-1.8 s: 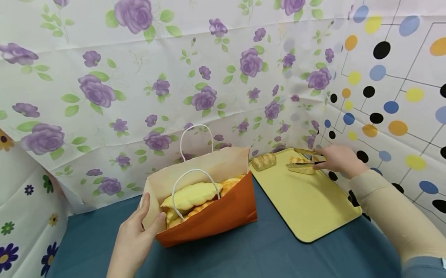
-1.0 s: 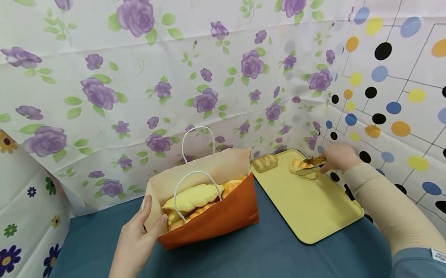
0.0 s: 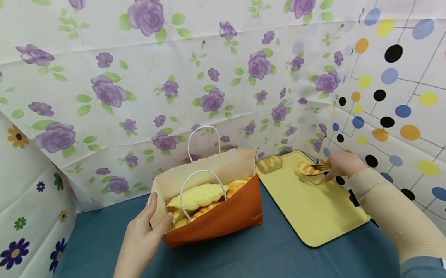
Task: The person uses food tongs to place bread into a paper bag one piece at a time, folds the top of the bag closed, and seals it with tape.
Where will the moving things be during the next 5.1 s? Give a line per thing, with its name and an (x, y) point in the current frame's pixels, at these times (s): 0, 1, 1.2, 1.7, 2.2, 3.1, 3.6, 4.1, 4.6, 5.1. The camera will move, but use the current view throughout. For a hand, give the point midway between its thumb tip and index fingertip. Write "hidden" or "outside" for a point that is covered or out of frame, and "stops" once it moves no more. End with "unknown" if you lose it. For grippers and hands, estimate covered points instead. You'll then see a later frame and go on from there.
metal food tongs with black handles: (325, 168) (324, 169) (323, 171) (321, 171) (322, 171) (316, 171) (307, 157) (296, 151) (276, 152) (252, 166)
yellow-orange striped croissant: (308, 169) (308, 170) (308, 170) (307, 169) (308, 169) (295, 157) (281, 141) (267, 139) (242, 148) (217, 171)
right hand: (319, 171) (320, 174) (320, 175) (318, 178) (318, 179) (308, 172) (301, 159) (295, 154) (275, 154) (247, 169)

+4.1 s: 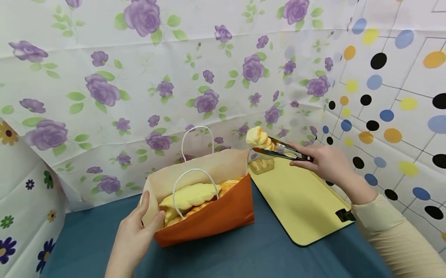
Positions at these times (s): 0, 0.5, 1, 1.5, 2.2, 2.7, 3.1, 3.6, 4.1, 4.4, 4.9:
metal food tongs with black handles: (287, 152) (268, 153) (245, 165) (224, 173) (206, 192) (204, 194) (204, 193) (209, 176) (234, 157) (250, 149) (281, 150)
yellow-orange striped croissant: (260, 140) (236, 148) (210, 170) (195, 185) (182, 211) stops
right hand: (286, 154) (267, 154) (239, 168) (221, 174) (206, 194) (202, 195) (203, 191) (208, 177) (231, 157) (249, 149) (278, 150)

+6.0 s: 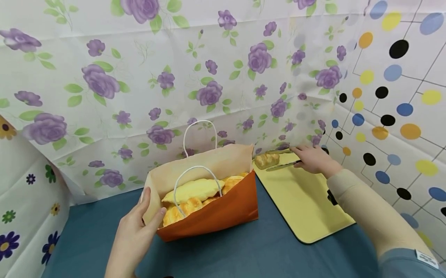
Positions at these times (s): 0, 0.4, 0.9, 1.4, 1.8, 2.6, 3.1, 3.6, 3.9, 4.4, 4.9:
metal food tongs with black handles: (290, 157) (282, 152) (285, 154) (281, 153) (283, 155) (288, 153) (293, 134) (283, 112) (264, 126) (240, 145) (239, 153)
golden ridged bread roll: (267, 160) (267, 160) (269, 162) (269, 163) (271, 166) (271, 162) (271, 142) (251, 126) (237, 150) (229, 172) (233, 175)
right hand: (287, 156) (280, 153) (281, 155) (280, 155) (288, 157) (287, 156) (290, 134) (280, 111) (261, 118) (235, 138) (236, 144)

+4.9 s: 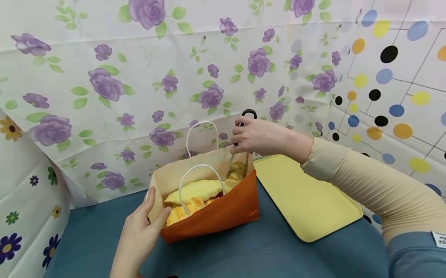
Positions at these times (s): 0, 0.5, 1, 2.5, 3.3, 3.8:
metal food tongs with black handles: (241, 153) (240, 155) (242, 155) (306, 178) (295, 233) hidden
right hand: (237, 145) (238, 148) (240, 149) (301, 180) (286, 227) unknown

